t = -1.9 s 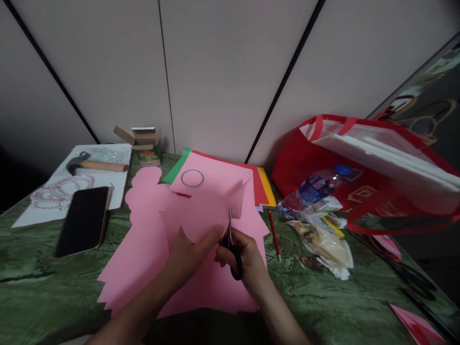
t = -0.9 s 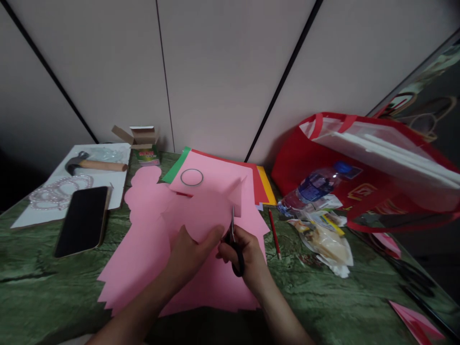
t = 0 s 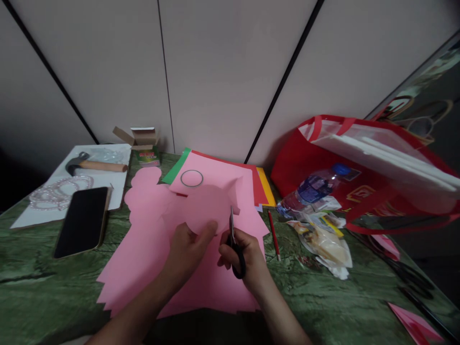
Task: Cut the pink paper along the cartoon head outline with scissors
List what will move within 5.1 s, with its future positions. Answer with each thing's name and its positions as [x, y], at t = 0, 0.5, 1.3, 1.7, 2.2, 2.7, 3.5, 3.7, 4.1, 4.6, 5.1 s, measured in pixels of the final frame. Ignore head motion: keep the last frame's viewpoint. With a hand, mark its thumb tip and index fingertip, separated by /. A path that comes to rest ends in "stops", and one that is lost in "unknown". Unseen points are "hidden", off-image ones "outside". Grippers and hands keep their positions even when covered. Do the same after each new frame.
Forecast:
black-handled scissors: [233, 242] [231, 244] [232, 243] [233, 243] [232, 243] [232, 243] [232, 243] [232, 242] [233, 242] [247, 235] [240, 233]
pink paper sheet with round cutout: [212, 240] [211, 239] [212, 240] [212, 240] [212, 244] [212, 245] [211, 249] [212, 250] [206, 255] stops
left hand: [216, 222]/[216, 241] [218, 230]/[221, 242] [219, 230]/[221, 238] [219, 230]/[222, 249] [217, 226]/[219, 243] [214, 224]/[215, 240] [217, 226]/[217, 241] [217, 226]/[216, 241] [215, 220]/[212, 234] [219, 223]/[215, 245] [202, 214]/[197, 226]
right hand: [215, 248]/[222, 247] [211, 248]/[221, 245] [212, 247]/[223, 244] [211, 246]/[222, 246] [212, 247]/[221, 246] [213, 247]/[222, 248] [211, 246]/[220, 243] [211, 244]/[221, 245] [215, 240]/[223, 247] [229, 229]/[232, 224] [225, 230]/[232, 223]

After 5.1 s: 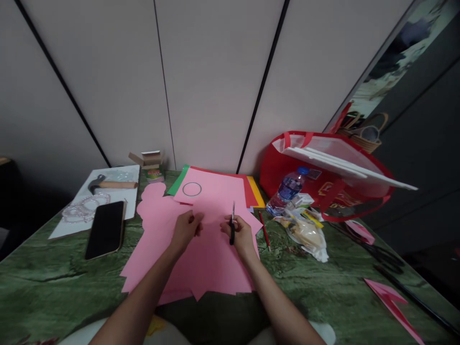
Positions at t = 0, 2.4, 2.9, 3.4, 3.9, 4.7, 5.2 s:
black-handled scissors: [233, 225] [253, 218] [254, 217] [254, 217] [267, 216] [248, 219] [252, 216]
pink paper sheet with round cutout: [210, 245] [210, 245] [210, 245] [205, 245] [218, 248] [214, 236] [217, 231]
left hand: [203, 213]/[200, 223] [110, 250]/[96, 250] unknown
right hand: [221, 222]/[227, 219] [248, 217]/[249, 213] unknown

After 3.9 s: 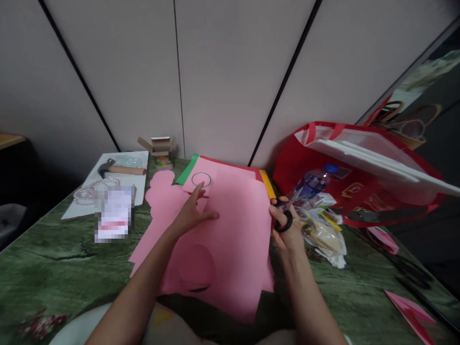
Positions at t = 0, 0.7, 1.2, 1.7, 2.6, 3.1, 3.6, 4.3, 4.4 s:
black-handled scissors: [285, 215] [260, 215] [266, 213] [267, 213] [259, 215] [264, 213] stops
pink paper sheet with round cutout: [229, 244] [223, 230] [227, 226] [227, 225] [221, 206] [230, 207] stops
left hand: [215, 214]/[203, 183] [196, 194]/[195, 195] [165, 201]/[156, 209] unknown
right hand: [272, 208]/[281, 201] [249, 213]/[257, 211] [254, 209]/[262, 207] stops

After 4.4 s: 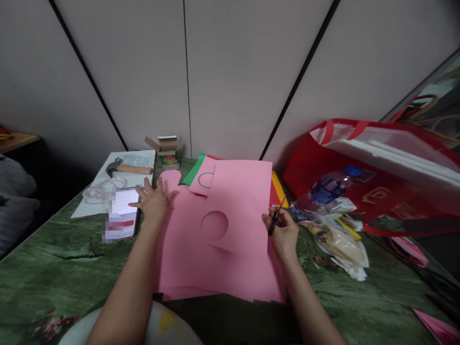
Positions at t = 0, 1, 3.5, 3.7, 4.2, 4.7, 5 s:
black-handled scissors: [275, 218] [275, 218] [239, 238] [242, 233] [245, 233] [247, 229] [248, 231]
pink paper sheet with round cutout: [237, 209] [238, 209] [214, 183] [214, 185] [215, 190] stops
left hand: [175, 188]/[161, 178] [183, 193]/[166, 180] [213, 190]/[201, 201] [219, 196]/[205, 206] [229, 204]/[225, 209] [228, 203]/[224, 209] [232, 208]/[229, 215]
right hand: [264, 214]/[270, 211] [265, 214]/[271, 211] [223, 242]/[223, 229] [228, 234]/[228, 227] [228, 238]/[231, 223] [237, 227]/[234, 228] [234, 228]/[235, 227]

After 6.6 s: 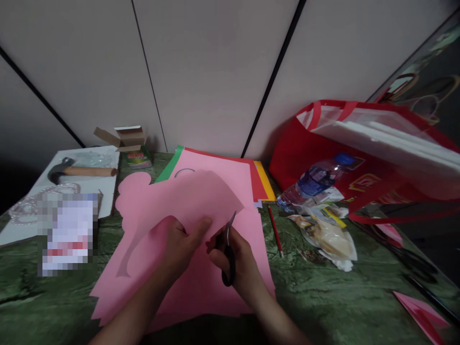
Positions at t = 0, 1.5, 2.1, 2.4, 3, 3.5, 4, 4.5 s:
black-handled scissors: [227, 247] [230, 247] [231, 246] [231, 246] [232, 247] [232, 246] [235, 244] [236, 244]
left hand: [209, 219]/[211, 230] [214, 225]/[215, 231] [215, 224]/[214, 238] [216, 224]/[215, 238] [217, 224]/[217, 241] [218, 224]/[218, 242] [216, 226]/[212, 225] [217, 226]/[216, 224]
right hand: [207, 250]/[214, 242] [213, 243]/[221, 242] [213, 243]/[221, 243] [213, 244]/[220, 243] [213, 243]/[220, 243] [212, 243]/[220, 243] [214, 242]/[228, 238] [216, 241]/[225, 238]

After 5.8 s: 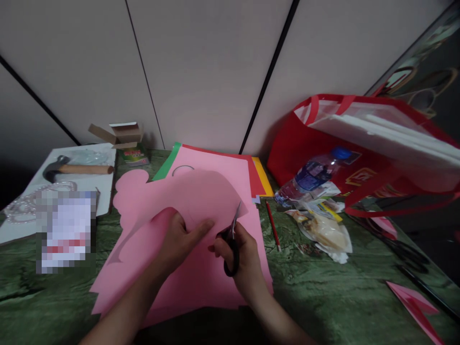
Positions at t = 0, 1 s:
left hand: [211, 220]/[211, 221] [207, 216]/[204, 214]

